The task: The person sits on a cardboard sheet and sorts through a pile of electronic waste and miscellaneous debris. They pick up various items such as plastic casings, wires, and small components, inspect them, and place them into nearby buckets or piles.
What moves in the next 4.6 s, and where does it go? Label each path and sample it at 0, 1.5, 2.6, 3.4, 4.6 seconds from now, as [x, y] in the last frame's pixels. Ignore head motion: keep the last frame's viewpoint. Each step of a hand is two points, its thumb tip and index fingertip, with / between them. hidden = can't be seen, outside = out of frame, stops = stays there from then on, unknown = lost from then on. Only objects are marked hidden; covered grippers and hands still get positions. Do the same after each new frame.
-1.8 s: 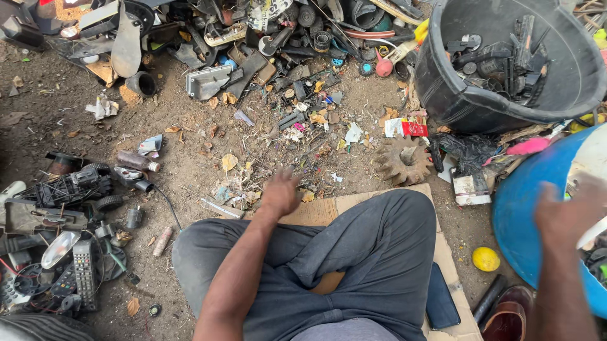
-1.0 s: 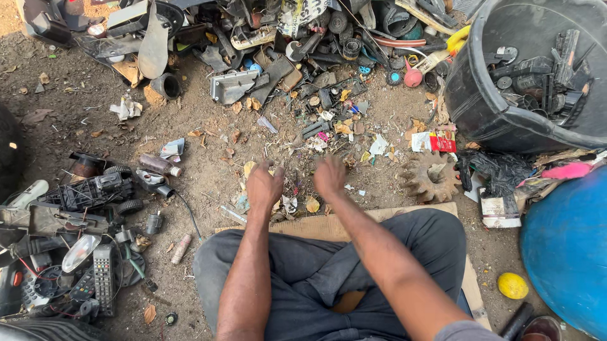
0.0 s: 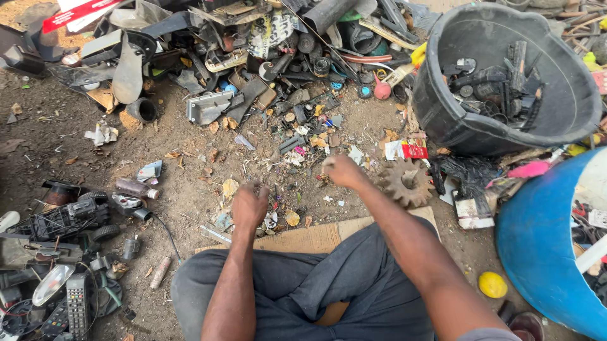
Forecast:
dark grey ribbed plastic strips: [292, 144] [292, 144] [270, 190] [248, 183] [254, 187]
white paper scrap: [356, 154] [356, 154] [356, 154] [356, 154] [285, 196]
left hand: [266, 186]/[257, 183] [256, 178]/[258, 181] [245, 174]/[246, 176] [251, 176]/[246, 171] [261, 181]/[257, 172]
right hand: [325, 170]/[325, 168] [284, 183]/[286, 176] [281, 184]/[278, 181] [305, 189]/[307, 184] [286, 197]/[293, 178]

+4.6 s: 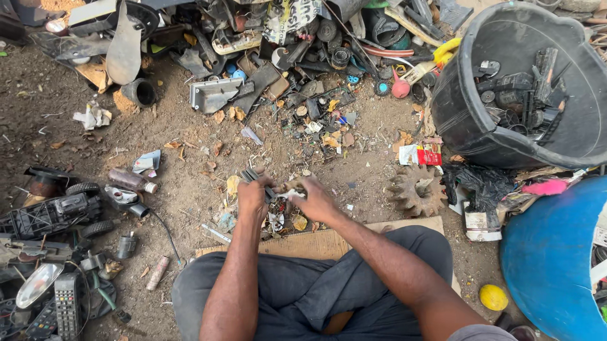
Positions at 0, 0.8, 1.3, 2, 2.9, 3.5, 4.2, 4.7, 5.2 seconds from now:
dark grey ribbed plastic strips: [259, 184] [254, 181] [252, 178] [230, 182] [248, 182] [254, 182] [251, 181] [256, 179] [302, 203]
small bunch of whitish and dark scraps: hidden hidden hidden hidden [308, 129] [305, 134] [305, 177] [299, 180] [318, 208]
left hand: [267, 178]/[263, 168] [262, 176]/[256, 166] [259, 175]/[255, 166] [233, 170]/[227, 166] [253, 172]/[252, 168] [259, 173]/[260, 169] [255, 170]/[256, 168] [259, 167]/[261, 168] [303, 182]/[308, 189]
right hand: [293, 197]/[301, 177] [277, 188]/[282, 176] [310, 175]/[308, 166] [269, 156]/[267, 147] [315, 155]/[314, 155] [304, 141]/[314, 138] [304, 162]/[297, 163] [295, 170]/[292, 168] [323, 188]/[314, 195]

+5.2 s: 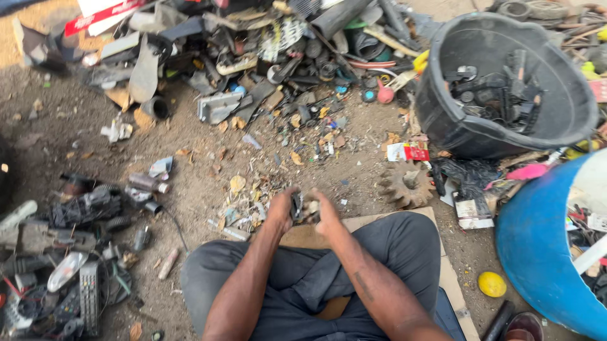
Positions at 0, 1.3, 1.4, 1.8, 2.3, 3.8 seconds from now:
left hand: [294, 186]/[300, 192] [265, 200]/[258, 196] [267, 200]/[259, 197] [269, 199]/[262, 196] [273, 214]/[271, 211] [278, 200]/[277, 193]
right hand: [313, 190]/[306, 197] [341, 163]/[341, 154] [324, 163]/[321, 153] [297, 176]/[301, 156] [305, 174]/[310, 165] [298, 189]/[298, 188]

